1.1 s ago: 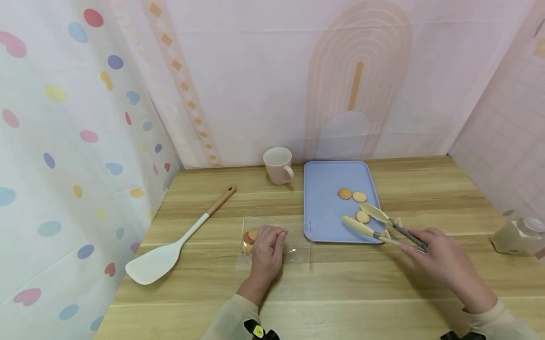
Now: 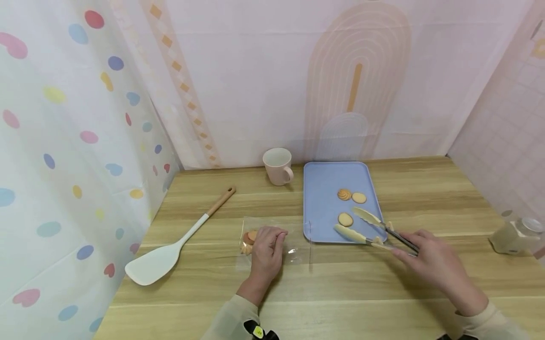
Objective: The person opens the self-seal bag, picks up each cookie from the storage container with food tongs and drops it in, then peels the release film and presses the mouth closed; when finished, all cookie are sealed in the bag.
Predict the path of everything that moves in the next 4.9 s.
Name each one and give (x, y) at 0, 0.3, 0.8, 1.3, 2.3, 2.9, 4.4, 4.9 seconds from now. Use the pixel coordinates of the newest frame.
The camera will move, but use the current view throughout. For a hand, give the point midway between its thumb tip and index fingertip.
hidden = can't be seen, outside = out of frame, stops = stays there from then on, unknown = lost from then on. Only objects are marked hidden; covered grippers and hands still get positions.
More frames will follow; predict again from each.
cream-tipped metal food tongs: (380, 234) (374, 235) (378, 235) (378, 235) (361, 244) (350, 252) (340, 251) (340, 249)
round pale cookie: (345, 219) (345, 219) (344, 220) (343, 219) (319, 228) (308, 240) (295, 250) (295, 250)
right hand: (380, 241) (374, 241) (377, 241) (378, 242) (365, 252) (353, 259) (341, 251) (338, 250)

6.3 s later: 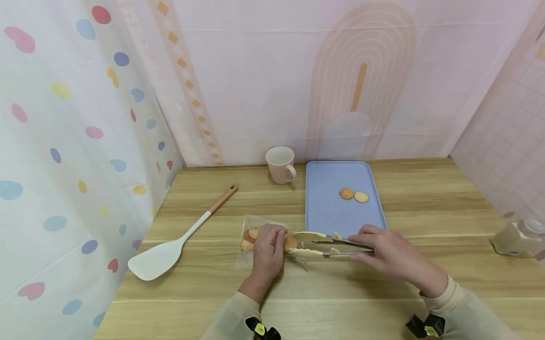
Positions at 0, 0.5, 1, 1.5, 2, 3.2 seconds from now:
cream-tipped metal food tongs: (334, 246) (344, 248) (342, 249) (320, 244) (314, 242) (317, 246)
right hand: (335, 247) (346, 250) (343, 249) (324, 244) (318, 244) (320, 247)

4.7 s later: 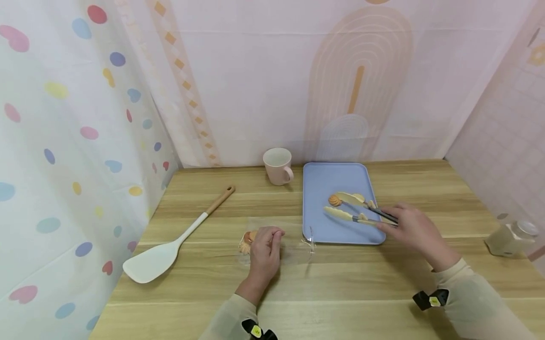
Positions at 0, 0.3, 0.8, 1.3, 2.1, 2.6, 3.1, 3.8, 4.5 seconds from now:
cream-tipped metal food tongs: (364, 212) (368, 211) (364, 211) (363, 212) (363, 246) (338, 254) (308, 247) (311, 248) (306, 247)
orange swirl cookie: (336, 200) (334, 201) (333, 201) (333, 201) (320, 229) (297, 244) hidden hidden hidden
right hand: (364, 216) (365, 216) (361, 217) (362, 219) (368, 252) (341, 258) (310, 250) (313, 253) (308, 252)

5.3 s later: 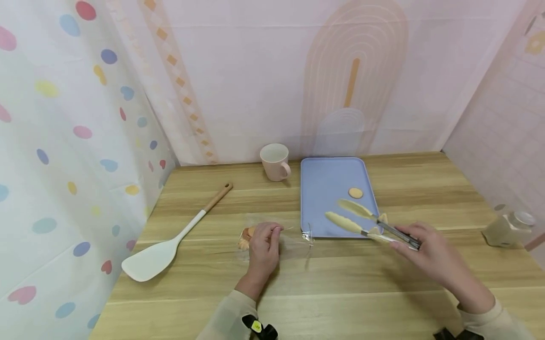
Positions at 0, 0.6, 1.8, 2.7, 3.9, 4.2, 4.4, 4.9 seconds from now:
cream-tipped metal food tongs: (376, 228) (379, 211) (365, 210) (363, 209) (344, 251) (324, 247) (316, 245) (315, 244)
round pale cookie: (355, 193) (355, 193) (355, 193) (332, 197) (306, 235) (290, 235) (282, 235) hidden
right hand: (376, 235) (380, 218) (365, 217) (361, 217) (346, 255) (327, 249) (319, 247) (318, 246)

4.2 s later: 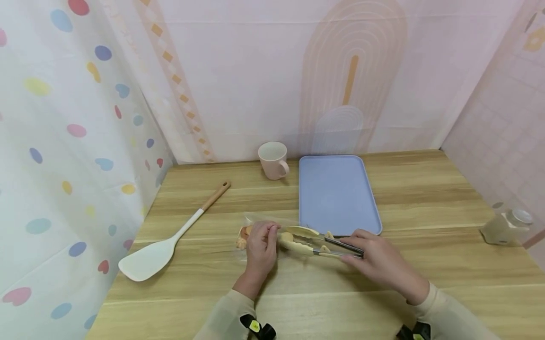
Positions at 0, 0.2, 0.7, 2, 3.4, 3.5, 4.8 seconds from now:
cream-tipped metal food tongs: (323, 246) (314, 243) (314, 243) (339, 249) (404, 202) (411, 198) (422, 204)
right hand: (326, 248) (317, 246) (316, 245) (342, 253) (406, 212) (411, 208) (422, 213)

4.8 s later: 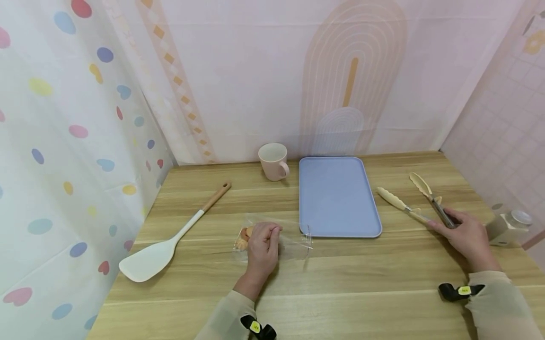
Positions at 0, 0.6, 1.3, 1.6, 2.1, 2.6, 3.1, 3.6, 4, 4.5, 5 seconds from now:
clear self-seal bag with cookies: (272, 238) (273, 238) (276, 238) (276, 243) (276, 245) (285, 258) (286, 263) (287, 260) (285, 259) (285, 256) (287, 254)
left hand: (268, 227) (268, 227) (271, 227) (260, 213) (259, 230) (255, 242) (253, 244) (247, 246) (244, 244) (257, 231) (293, 215)
right hand: (421, 214) (336, 221) (296, 226) (296, 224) (298, 218) (301, 215) (300, 220) (302, 222) (300, 219) (298, 216) (298, 215)

